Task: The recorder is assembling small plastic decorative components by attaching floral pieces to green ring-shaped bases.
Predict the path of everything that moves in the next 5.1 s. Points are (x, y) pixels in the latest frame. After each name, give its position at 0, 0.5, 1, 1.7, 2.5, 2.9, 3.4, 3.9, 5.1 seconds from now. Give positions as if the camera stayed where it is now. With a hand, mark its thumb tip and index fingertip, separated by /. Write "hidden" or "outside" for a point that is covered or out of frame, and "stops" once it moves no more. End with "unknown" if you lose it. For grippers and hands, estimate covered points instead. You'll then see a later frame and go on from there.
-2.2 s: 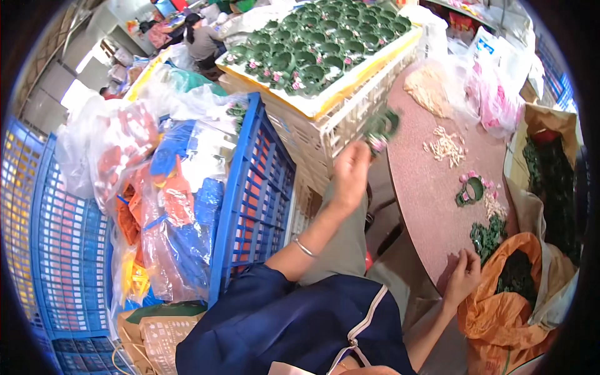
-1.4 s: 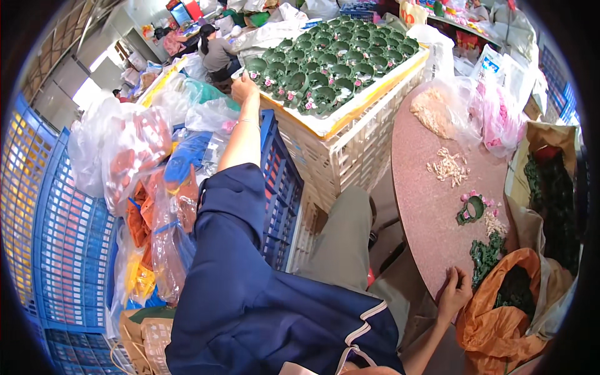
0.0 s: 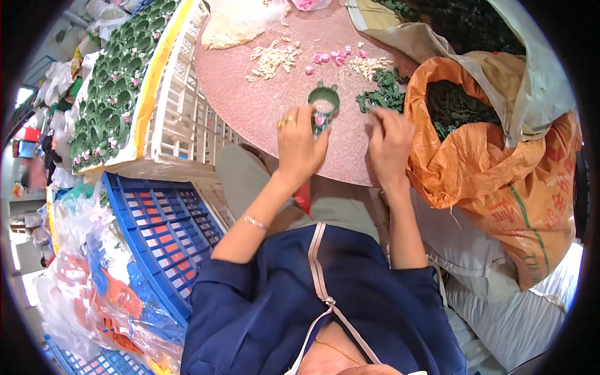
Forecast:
green plastic ring with pink flower: (322, 105) (328, 116) (332, 117) (335, 117) (335, 118) (336, 119) (335, 119) (324, 111) (326, 112)
left hand: (325, 129)/(314, 111) (338, 140)/(315, 125) (339, 141)/(317, 124) (336, 142)/(317, 126) (337, 146)/(319, 130) (335, 147)/(318, 131) (334, 146)/(320, 127) (328, 142)/(304, 123) (333, 140)/(315, 116)
right hand: (371, 117)/(372, 109) (371, 79)/(373, 79) (364, 81)/(368, 81) (354, 132)/(348, 123) (342, 136)/(342, 128) (343, 134)/(347, 126) (336, 130)/(347, 121) (329, 127)/(331, 122) (332, 118)/(344, 107)

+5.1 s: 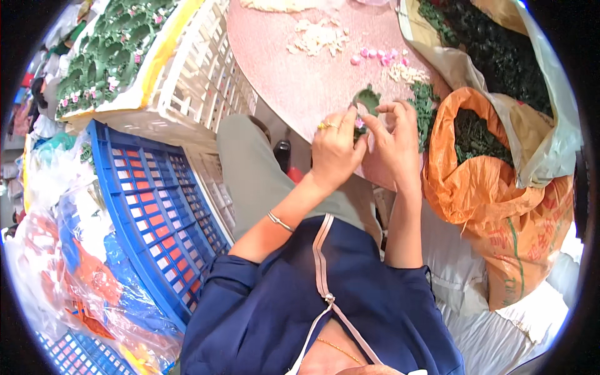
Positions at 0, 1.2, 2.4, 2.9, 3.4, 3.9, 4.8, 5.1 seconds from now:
green plastic ring with pink flower: (365, 107) (374, 114) (373, 122) (369, 131) (378, 124) (350, 146) (352, 137) (351, 129)
left hand: (363, 136)/(354, 108) (364, 135)/(348, 101) (363, 140)/(354, 114) (365, 147)/(360, 120) (367, 140)/(368, 123) (332, 147)/(340, 153) (349, 153)/(339, 139) (351, 146)/(336, 129)
right hand: (370, 114)/(384, 107) (386, 125)/(380, 110) (379, 126)/(379, 120) (381, 131)/(376, 125) (405, 136)/(403, 126) (389, 142)/(387, 132) (399, 133)/(405, 123) (405, 136)/(410, 128)

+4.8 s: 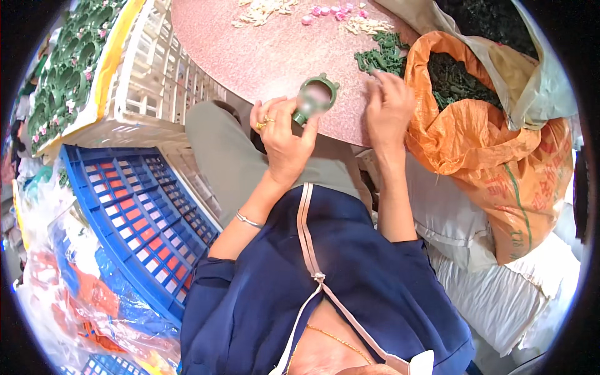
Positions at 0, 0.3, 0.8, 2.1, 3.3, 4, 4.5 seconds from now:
green plastic ring with pink flower: (315, 98) (313, 90) (318, 90) (316, 87) (324, 86) (201, 41) (27, 134)
small green plastic leaf piece: hidden (377, 83) (334, 111) hidden hidden hidden hidden
left hand: (316, 115)/(301, 102) (317, 108)/(296, 93) (317, 109)/(300, 93) (315, 107)/(299, 92) (321, 108)/(308, 90) (179, 78)/(192, 70) (27, 112)/(36, 116)
right hand: (368, 85)/(372, 74) (376, 88)/(379, 79) (341, 112)/(340, 106) (369, 81)/(378, 79) (316, 75)/(326, 69) (370, 101)/(371, 88) (350, 102)/(350, 99)

